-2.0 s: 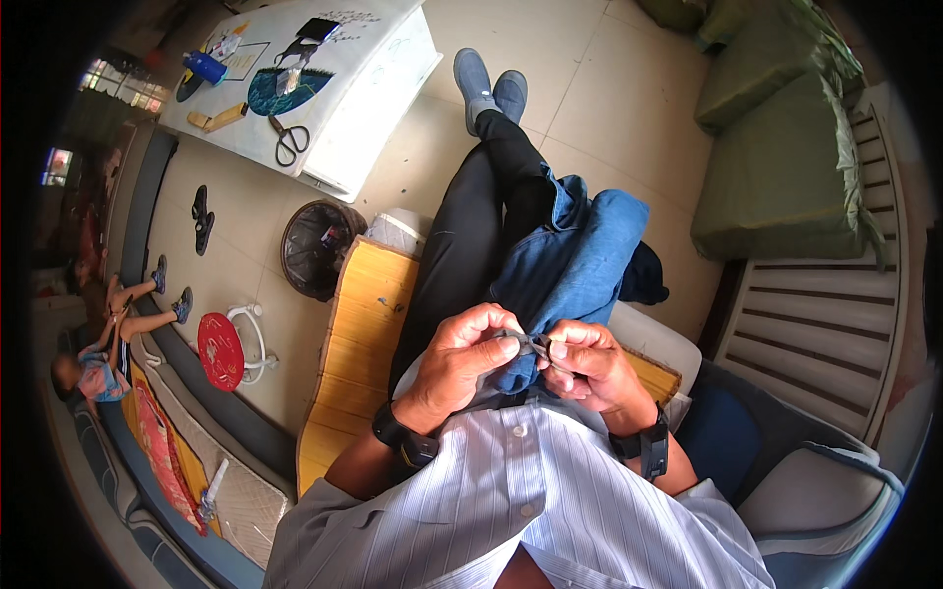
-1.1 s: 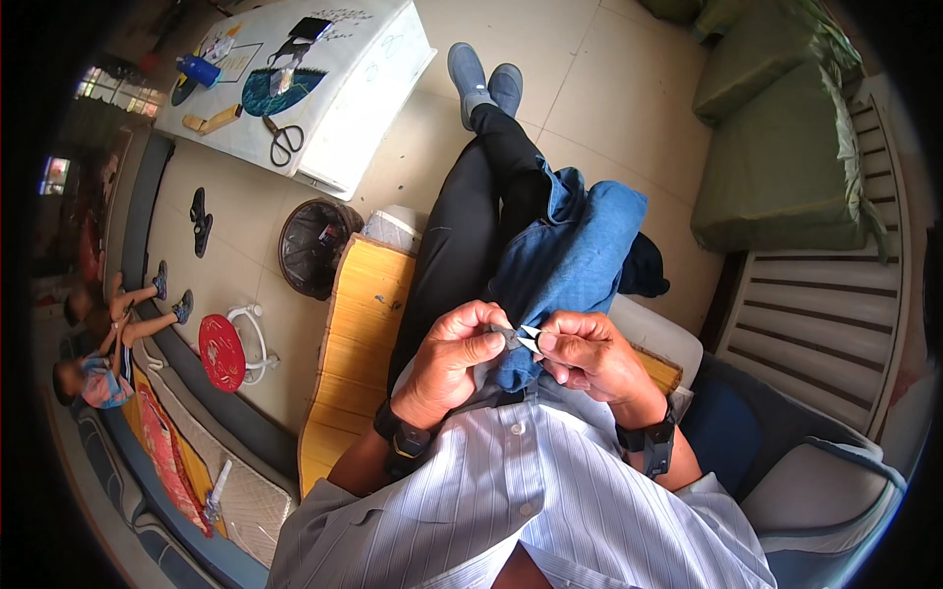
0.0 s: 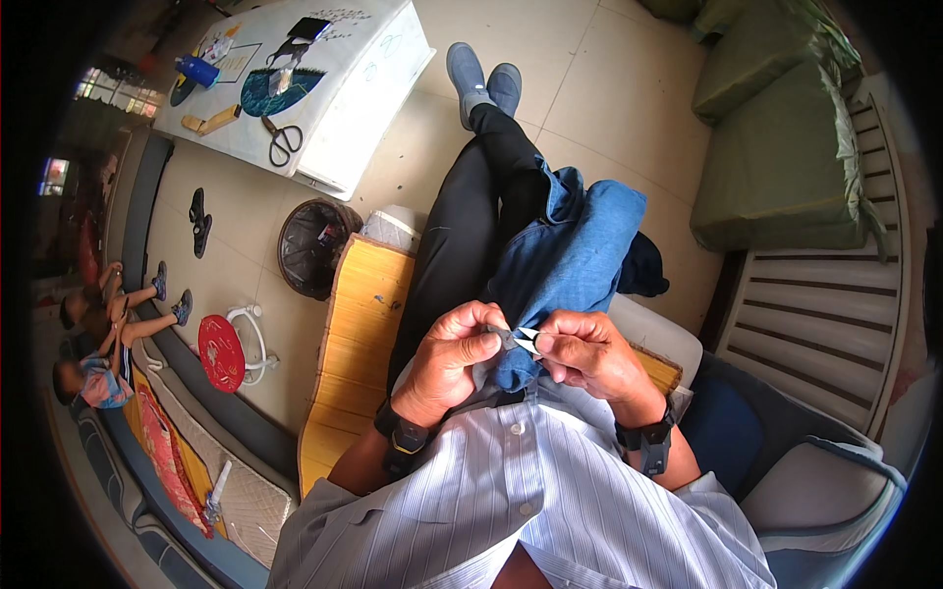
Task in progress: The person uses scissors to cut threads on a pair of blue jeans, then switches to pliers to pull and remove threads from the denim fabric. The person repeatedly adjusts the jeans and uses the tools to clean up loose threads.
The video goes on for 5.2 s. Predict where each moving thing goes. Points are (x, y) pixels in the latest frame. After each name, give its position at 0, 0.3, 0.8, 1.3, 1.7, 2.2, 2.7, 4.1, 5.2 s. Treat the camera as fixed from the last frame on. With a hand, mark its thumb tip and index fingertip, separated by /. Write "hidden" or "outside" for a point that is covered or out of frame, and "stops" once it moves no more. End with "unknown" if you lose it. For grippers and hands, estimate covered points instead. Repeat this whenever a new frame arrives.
small black thread snips: (532, 342) (530, 343) (531, 343) (530, 341) (528, 340) (542, 334) (556, 327) (543, 332) (553, 333)
left hand: (495, 341)/(498, 331) (497, 342)/(499, 331) (498, 339)/(500, 331) (502, 339)/(502, 333) (505, 339)/(505, 332) (509, 339)/(510, 336) (502, 328)/(505, 320) (513, 330)/(517, 322) (513, 329)/(517, 321)
right hand: (543, 339)/(539, 355) (542, 340)/(537, 355) (542, 340)/(540, 357) (543, 336)/(539, 354) (542, 336)/(539, 353) (581, 323)/(570, 345) (561, 342)/(548, 331) (537, 353)/(546, 335) (543, 353)/(552, 337)

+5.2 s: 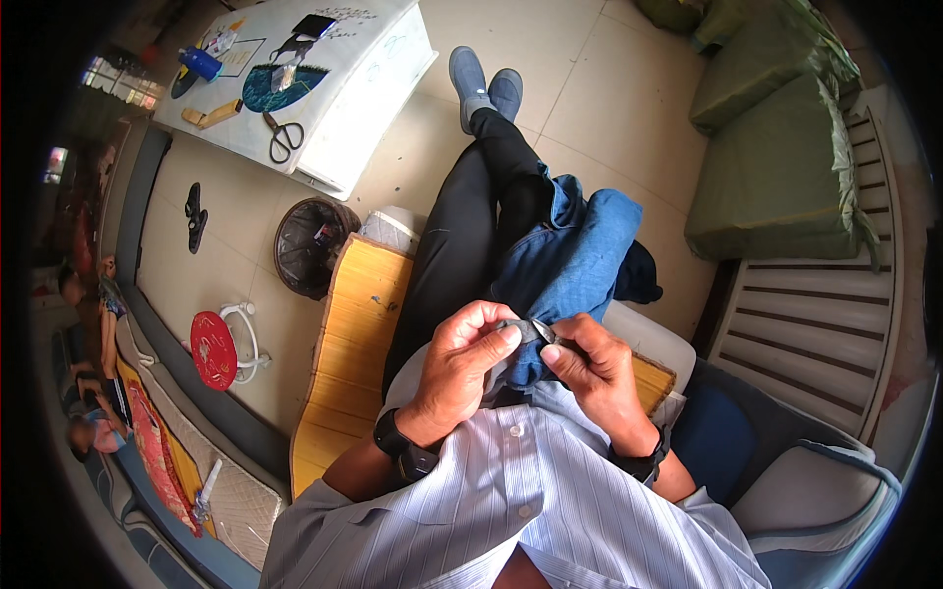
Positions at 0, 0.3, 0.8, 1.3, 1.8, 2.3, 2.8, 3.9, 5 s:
right hand: (541, 356)/(550, 340) (548, 358)/(556, 339) (555, 360)/(557, 335) (566, 345)/(557, 321) (568, 346)/(555, 324) (567, 344)/(555, 324) (562, 341)/(554, 322) (546, 357)/(551, 340) (547, 350)/(548, 338)

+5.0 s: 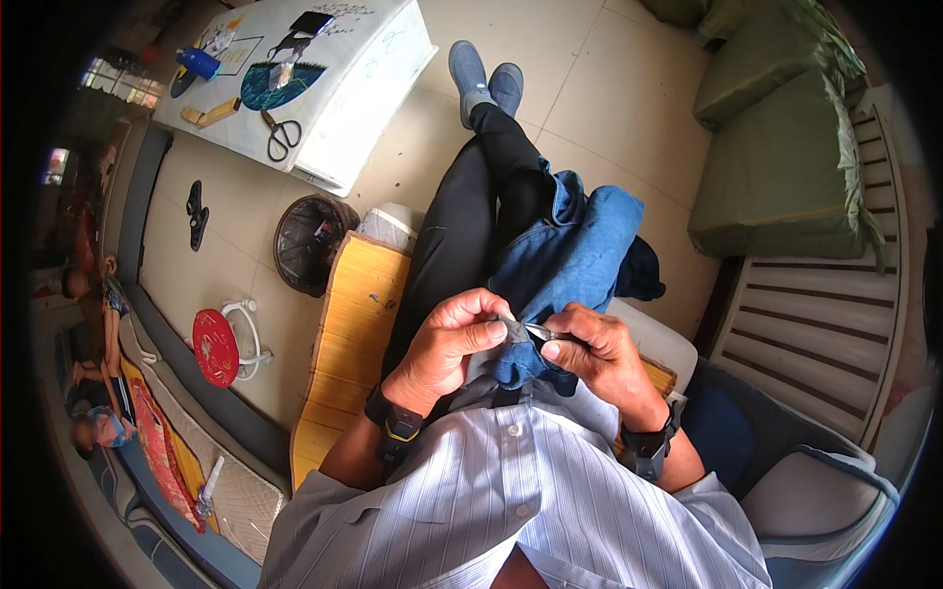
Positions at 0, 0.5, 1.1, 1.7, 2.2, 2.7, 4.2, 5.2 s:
blue denim jeans: (563, 264) (563, 264) (563, 263) (563, 264) (562, 262) (562, 263) (557, 264) (541, 269)
small black thread snips: (550, 334) (547, 336) (554, 327) (554, 333) (556, 330) (558, 338) (565, 309) (591, 301)
left hand: (502, 329)/(502, 321) (501, 328)/(501, 320) (503, 326)/(505, 319) (505, 322)/(509, 316) (506, 326)/(508, 317) (504, 325)/(506, 317) (499, 312)/(495, 286) (474, 324)/(476, 307)
right hand: (543, 351)/(545, 338) (540, 355)/(544, 341) (547, 344)/(548, 333) (546, 354)/(553, 332) (548, 351)/(558, 327) (548, 358)/(558, 337) (544, 339)/(549, 306) (561, 336)/(568, 289)

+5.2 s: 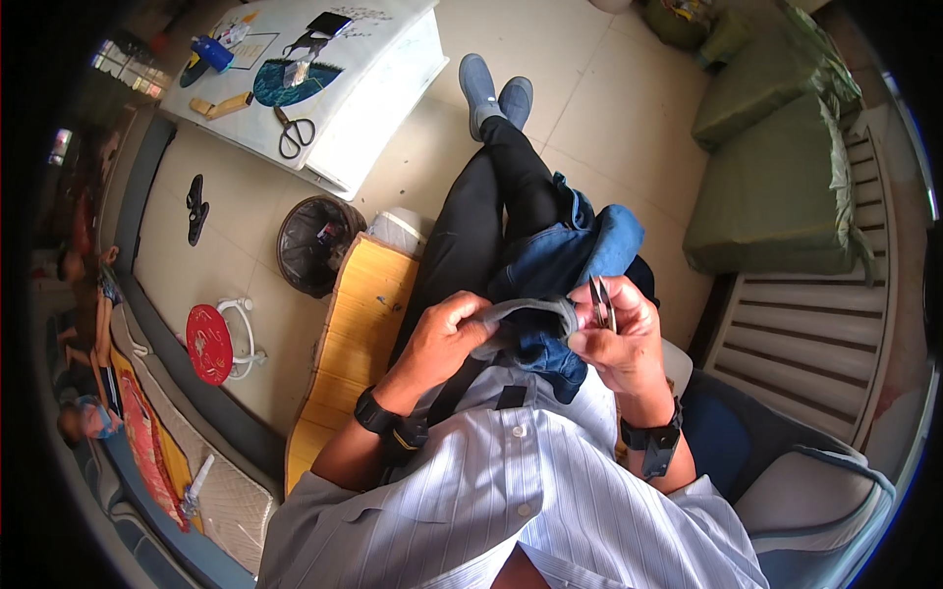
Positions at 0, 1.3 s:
small black thread snips: (601, 305) (584, 320)
left hand: (484, 327)/(486, 311) (495, 341)/(498, 340)
right hand: (572, 338)/(581, 294) (574, 345)/(568, 318)

